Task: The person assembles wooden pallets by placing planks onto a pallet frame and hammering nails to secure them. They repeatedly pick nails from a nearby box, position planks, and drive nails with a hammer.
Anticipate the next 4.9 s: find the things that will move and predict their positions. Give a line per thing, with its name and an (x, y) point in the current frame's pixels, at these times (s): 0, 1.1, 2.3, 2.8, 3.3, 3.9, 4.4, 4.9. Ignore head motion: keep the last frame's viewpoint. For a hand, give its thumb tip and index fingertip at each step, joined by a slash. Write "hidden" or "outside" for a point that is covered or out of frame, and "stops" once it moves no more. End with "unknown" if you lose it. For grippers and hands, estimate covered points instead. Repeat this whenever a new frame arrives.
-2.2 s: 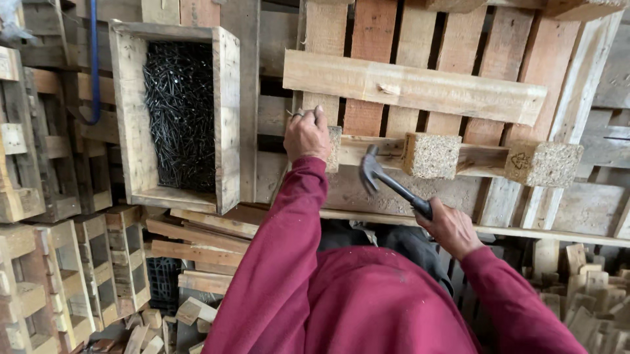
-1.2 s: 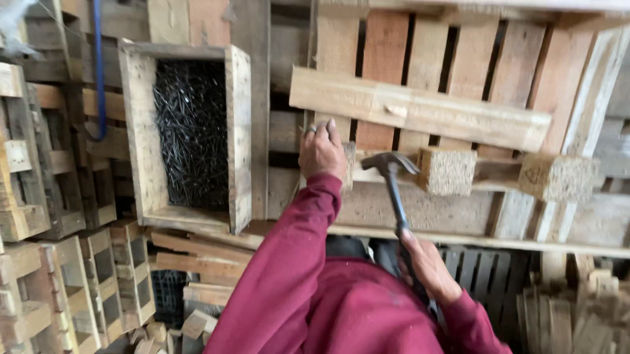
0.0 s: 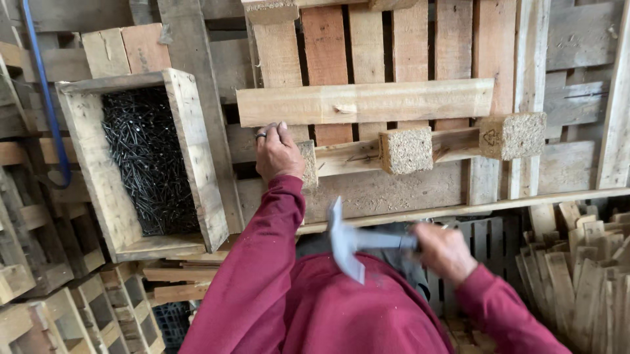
claw hammer with black handle: (379, 241) (388, 215) (423, 212) (449, 246) (447, 223) (460, 197) (463, 159) (491, 31)
pale wooden plank with a knot: (366, 102) (366, 102) (366, 102) (366, 102) (366, 102) (366, 102) (369, 113) (373, 117)
left hand: (281, 124)/(278, 128) (275, 125)/(270, 128) (398, 117)/(392, 112) (395, 115)/(389, 116) (393, 115)/(387, 115) (399, 114)/(391, 109) (356, 138)/(368, 88) (341, 136)/(342, 142)
right hand: (402, 241)/(418, 233) (406, 241)/(409, 249) (439, 228)/(446, 230) (490, 243)/(505, 233) (477, 238)/(481, 236) (469, 222)/(463, 242) (491, 187)/(482, 187) (509, 74)/(523, 40)

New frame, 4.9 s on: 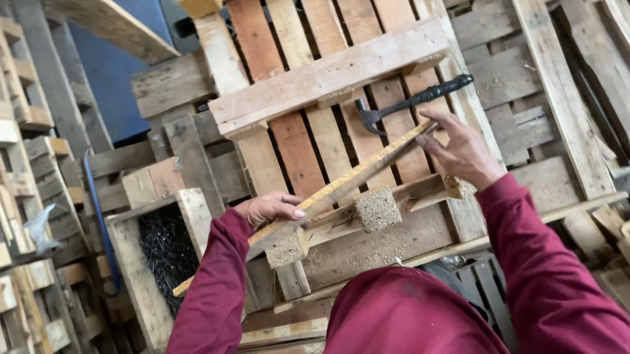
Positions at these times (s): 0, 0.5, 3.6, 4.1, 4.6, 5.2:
pale wooden plank with a knot: (315, 202) (377, 214) hidden hidden hidden (349, 177)
left hand: (304, 216)/(316, 215) (386, 241)/(381, 192) unknown
right hand: (422, 139)/(424, 112) (496, 181)/(501, 169) unknown

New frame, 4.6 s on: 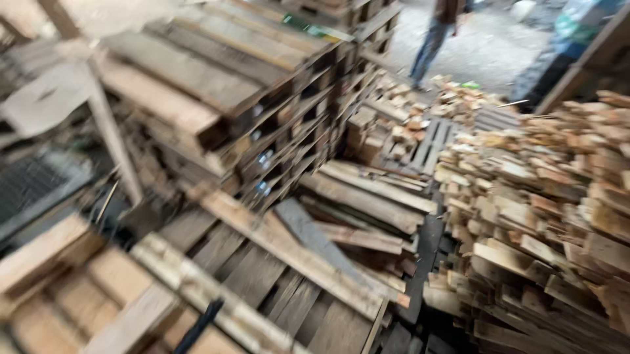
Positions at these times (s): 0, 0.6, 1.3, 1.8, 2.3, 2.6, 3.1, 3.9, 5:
left hand: (296, 331)/(290, 327) outside outside outside outside outside outside outside outside

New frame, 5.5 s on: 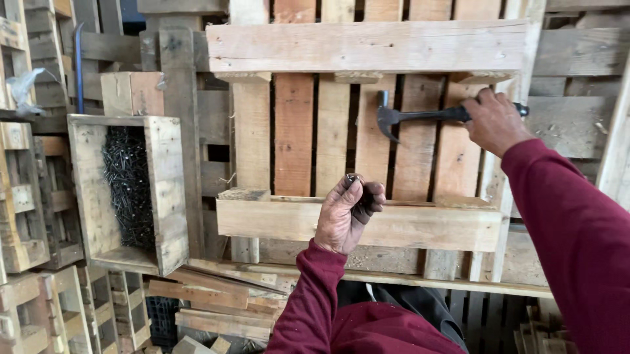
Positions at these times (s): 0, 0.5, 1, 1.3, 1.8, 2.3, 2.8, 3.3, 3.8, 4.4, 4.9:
claw hammer with black handle: (443, 115) (499, 195) (469, 350) (451, 336) (448, 299) (489, 318) (504, 324) (528, 344) (493, 309) (489, 318) (535, 345)
handful of dark nails: (358, 195) (383, 207) (404, 247) (413, 234) (445, 234) (458, 239) (445, 210) (443, 211) (441, 199) (440, 214) (453, 220)
left hand: (356, 185)/(362, 183) (389, 188)/(392, 193) (407, 230)/(417, 233) (425, 236)/(428, 231) (459, 239)/(461, 234) (469, 246)/(475, 241) (458, 205)/(460, 201) (454, 204)/(456, 181) (457, 202)/(455, 200) (459, 216)/(455, 214) (468, 226)/(469, 219)
right hand: (465, 122)/(463, 102) (487, 237)/(496, 237) outside (418, 353)/(417, 352) (429, 329)/(426, 334) (468, 346)/(455, 343) (481, 336)/(465, 340) (500, 351)/outside (467, 327)/(453, 335) (456, 331)/(442, 327) outside/(469, 345)

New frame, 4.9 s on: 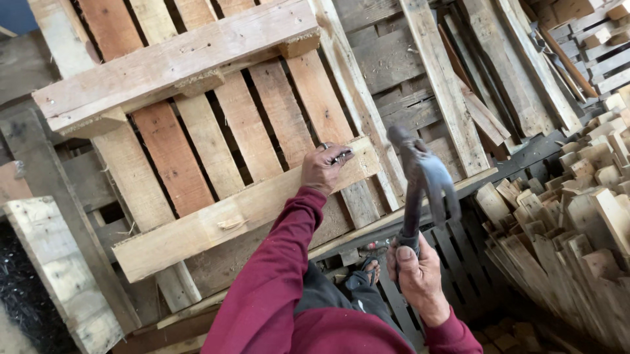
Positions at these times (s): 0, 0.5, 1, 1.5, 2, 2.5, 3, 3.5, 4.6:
claw hammer with black handle: (413, 205) (552, 248) (578, 257) (508, 240) (368, 196) (260, 217) (255, 222) (211, 223) (151, 179)
handful of dark nails: (339, 157) (302, 137) (306, 134) (309, 131) (278, 205) (145, 242) (154, 240) (162, 231) (122, 236)
left hand: (351, 156)/(349, 150) (314, 130)/(313, 133) (306, 121)/(303, 126) (306, 121)/(303, 109) (273, 187)/(283, 191) (144, 230)/(145, 223) (154, 221)/(145, 216) (161, 218)/(156, 212) (96, 227)/(121, 231)
right hand: (401, 247)/(394, 246) (487, 250)/(453, 226) (492, 220)/(478, 229) (455, 228)/(436, 238) (368, 225)/(366, 231) (278, 247)/(285, 244) (267, 247)/(281, 248) (231, 244)/(246, 245) (159, 180)/(159, 193)

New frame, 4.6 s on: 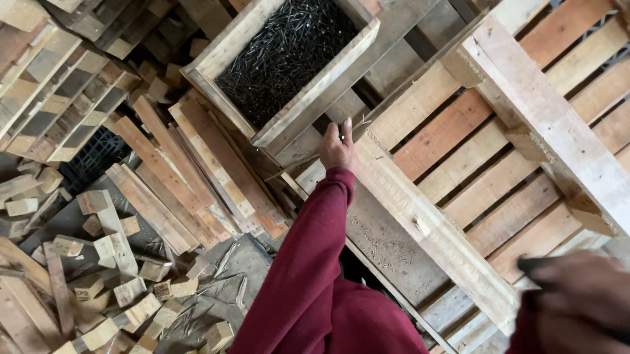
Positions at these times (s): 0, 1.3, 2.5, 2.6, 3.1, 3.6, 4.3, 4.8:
claw hammer with black handle: (561, 280) (416, 204) (398, 231) (393, 234) (386, 219) (382, 216) (576, 287) (547, 248)
handful of dark nails: (342, 136) (342, 129) (338, 157) (348, 160) (349, 167) (336, 167) (314, 170) (310, 171)
left hand: (349, 116)/(343, 131) (342, 113)/(341, 112) (352, 156)/(352, 159) (355, 155)/(357, 157) (359, 159)/(362, 160) (345, 159)/(347, 157) (316, 156)/(324, 160) (303, 157)/(310, 157)
right hand: (580, 302)/(534, 276) (415, 251)/(414, 253) (386, 262)/(386, 260) (383, 262)/(382, 266) (385, 253)/(381, 259) (385, 241)/(385, 241) (549, 281)/(513, 266) (467, 258)/(453, 246)

